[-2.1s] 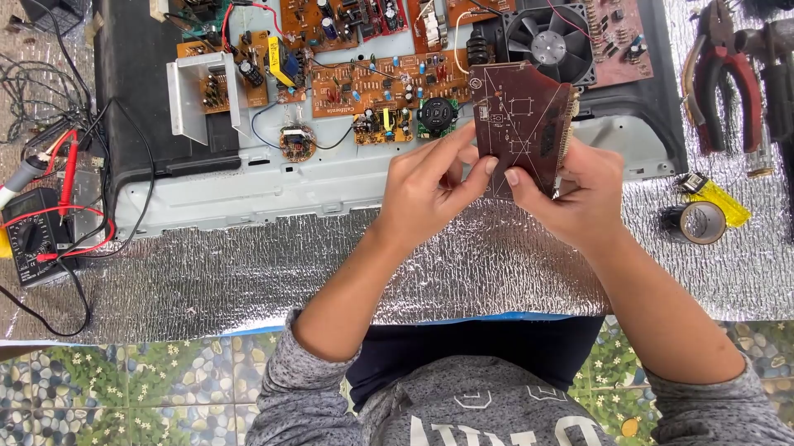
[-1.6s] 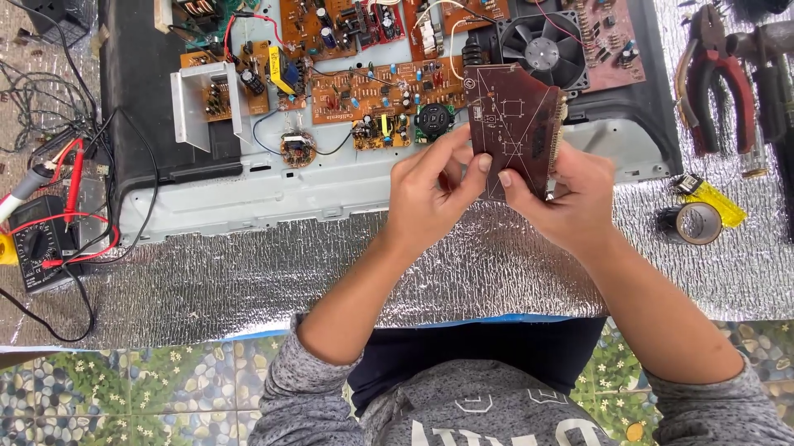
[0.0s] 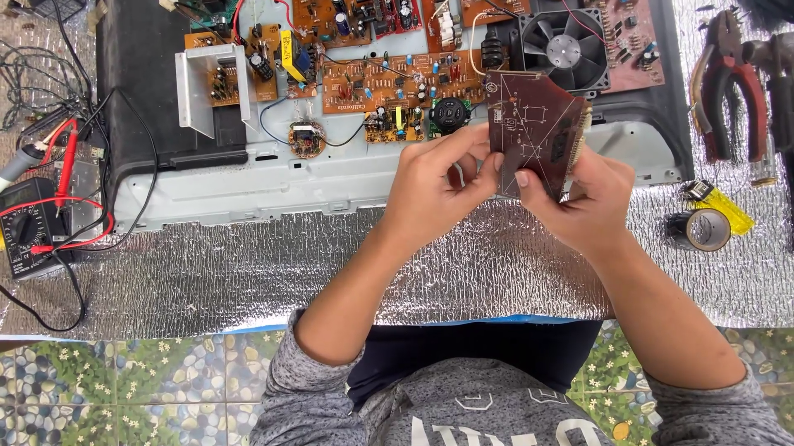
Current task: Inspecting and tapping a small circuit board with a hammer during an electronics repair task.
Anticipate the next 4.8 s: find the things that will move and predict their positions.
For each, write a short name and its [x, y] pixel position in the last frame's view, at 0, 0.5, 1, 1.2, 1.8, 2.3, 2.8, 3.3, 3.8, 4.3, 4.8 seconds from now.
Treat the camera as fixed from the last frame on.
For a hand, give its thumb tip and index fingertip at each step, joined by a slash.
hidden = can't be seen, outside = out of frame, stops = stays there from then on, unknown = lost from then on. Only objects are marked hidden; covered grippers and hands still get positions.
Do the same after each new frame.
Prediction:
dark brown circuit board: [535, 131] [541, 132] [543, 133] [544, 133] [540, 133] [543, 128] [560, 138] [557, 150] stops
left hand: [496, 157]/[506, 128] [497, 160]/[512, 133] [499, 161]/[508, 133] [499, 162]/[508, 135] [500, 161]/[506, 134] [502, 157]/[507, 127] [516, 167]/[528, 130] [516, 175]/[520, 154] [513, 171]/[519, 149] [508, 166]/[518, 143] [514, 174]/[516, 150]
right hand: [530, 171]/[538, 169] [533, 171]/[540, 170] [533, 175]/[542, 176] [533, 175]/[543, 176] [533, 171]/[539, 173] [531, 173]/[537, 170] [553, 164]/[542, 175] [540, 176]/[537, 184] [544, 168]/[548, 194] stops

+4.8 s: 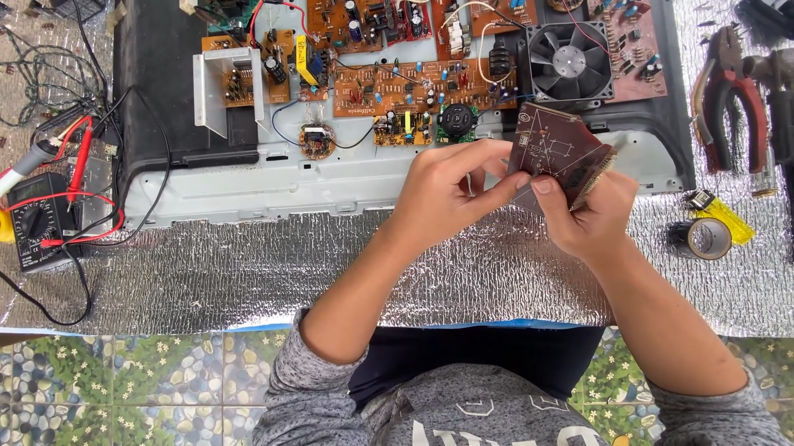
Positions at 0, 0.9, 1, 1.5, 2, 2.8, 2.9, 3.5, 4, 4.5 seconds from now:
dark brown circuit board: [557, 155] [558, 154] [557, 156] [557, 152] [555, 152] [553, 156] [554, 157] [554, 158] [545, 167] [543, 171]
left hand: [521, 177]/[523, 154] [516, 173]/[528, 148] [516, 177]/[525, 153] [518, 169]/[526, 156] [520, 177]/[519, 164] [505, 182]/[513, 169] [507, 183]/[514, 170] [513, 172]/[528, 166] [505, 189]/[507, 184] [505, 189]/[498, 188]
right hand: [548, 175]/[551, 195] [552, 171]/[559, 199] [550, 173]/[558, 202] [548, 174]/[556, 201] [546, 175]/[551, 196] [550, 174]/[551, 194] [549, 174]/[549, 194] [548, 173]/[550, 195] [538, 181]/[539, 197] [540, 186]/[534, 190]

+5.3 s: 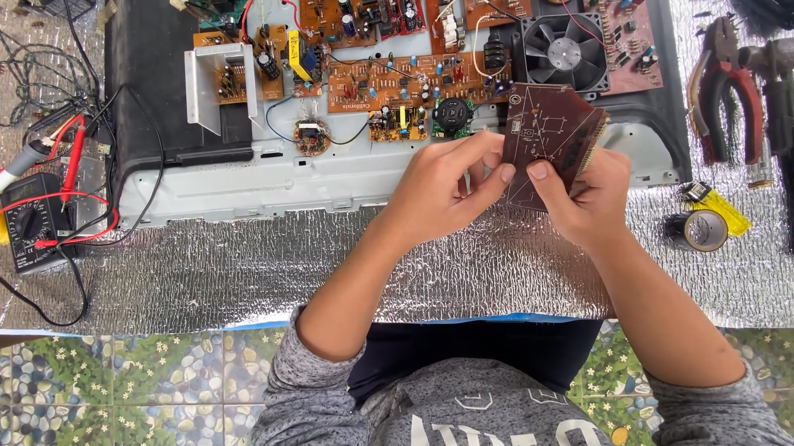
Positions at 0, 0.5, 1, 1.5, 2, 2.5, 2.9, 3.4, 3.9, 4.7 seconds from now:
dark brown circuit board: [550, 145] [544, 142] [553, 139] [553, 131] [549, 133] [540, 132] [557, 128] [581, 127] [586, 125] [592, 133]
left hand: [510, 167]/[514, 161] [508, 162]/[509, 160] [509, 160]/[518, 151] [508, 158]/[525, 128] [507, 158]/[515, 136] [512, 151]/[505, 150] [504, 151]/[515, 130] [481, 229]/[501, 161] [503, 159]/[509, 155] [519, 246]/[521, 226]
right hand: [545, 161]/[547, 181] [542, 158]/[548, 183] [549, 155]/[546, 171] [563, 150]/[550, 152] [549, 152]/[539, 154] [541, 156]/[538, 161] [560, 151]/[550, 158] [573, 151]/[574, 160] [579, 150]/[580, 165] [586, 158]/[591, 176]

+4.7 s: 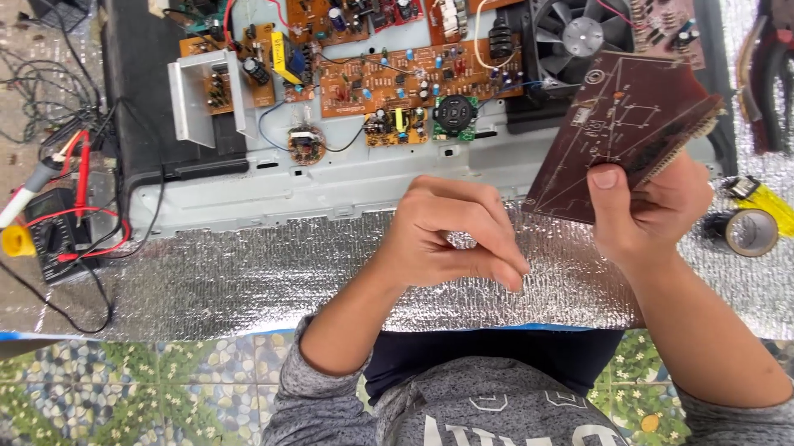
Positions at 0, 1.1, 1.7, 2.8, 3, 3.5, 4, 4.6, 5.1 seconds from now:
dark brown circuit board: [614, 136] [618, 136] [620, 137] [622, 136] [623, 136] [615, 140] [601, 138] [554, 142] [551, 142]
left hand: [518, 288]/[520, 265] [482, 328]/[499, 299] [509, 291]/[518, 305] [473, 339]/[488, 322] [493, 315]/[502, 314] [478, 414]/[528, 435] [538, 187]/[533, 152] [514, 161]/[500, 165] [511, 158]/[499, 163]
right hand: [606, 167]/[613, 184] [609, 169]/[618, 182] [607, 170]/[622, 195] [610, 168]/[616, 178] [610, 168]/[619, 176] [602, 172]/[622, 200] [589, 168]/[591, 177] [549, 168]/[564, 187] [547, 168]/[553, 176]

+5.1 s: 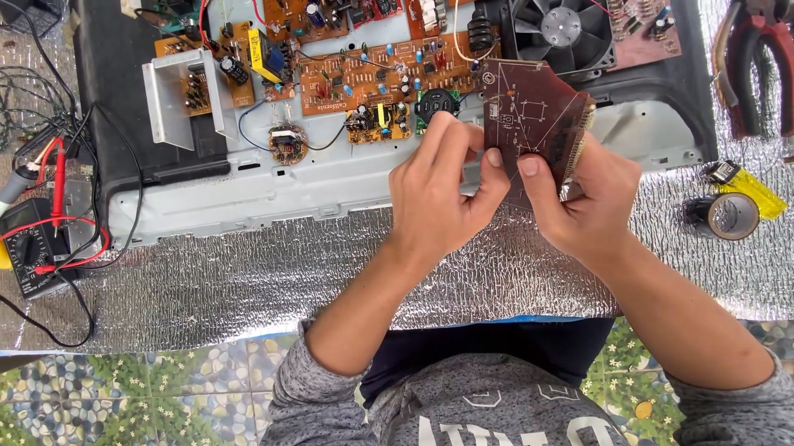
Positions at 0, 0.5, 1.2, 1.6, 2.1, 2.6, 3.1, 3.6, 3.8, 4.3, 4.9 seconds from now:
dark brown circuit board: [532, 131] [525, 138] [545, 131] [539, 136] [535, 142] [570, 133] [576, 136] [588, 133] [590, 134] [593, 138] [598, 138]
left hand: [492, 148]/[481, 154] [477, 148]/[485, 155] [486, 154]/[492, 149] [490, 153]/[489, 158] [512, 169]/[490, 164] [484, 263]/[489, 138] [482, 267]/[490, 142] [467, 186]/[476, 204] [489, 191]/[491, 211] [518, 265]/[522, 261] [518, 246]/[525, 248]
right hand: [530, 157]/[536, 166] [532, 160]/[537, 171] [553, 157]/[547, 167] [547, 161]/[540, 170] [549, 164]/[547, 172] [562, 162]/[567, 182] [566, 163]/[575, 186] [575, 162]/[585, 191] [577, 163]/[597, 199] [582, 167]/[601, 199] [583, 165]/[607, 207]

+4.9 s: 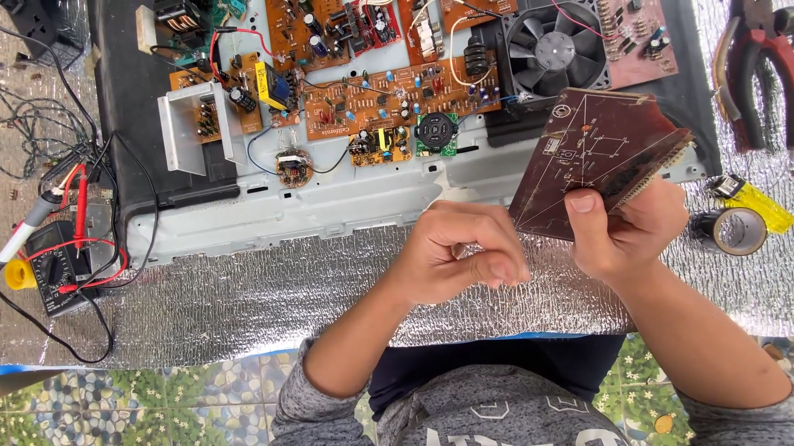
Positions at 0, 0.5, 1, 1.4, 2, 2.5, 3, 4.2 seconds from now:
dark brown circuit board: [595, 161] [597, 156] [615, 171] [581, 220] [580, 214] [563, 211] [536, 170] [498, 141]
left hand: [515, 272]/[523, 273] [494, 240]/[508, 242] [498, 262]/[503, 254] [515, 283]/[518, 259] [518, 265]/[529, 255] [509, 259]/[516, 247] [493, 195]/[499, 194] [467, 169]/[468, 165]
right hand: [581, 188]/[608, 228] [584, 183]/[608, 219] [612, 201]/[602, 213] [580, 241]/[589, 248] [583, 234]/[600, 246] [569, 228]/[585, 237] [546, 188]/[571, 208] [541, 151]/[573, 124]

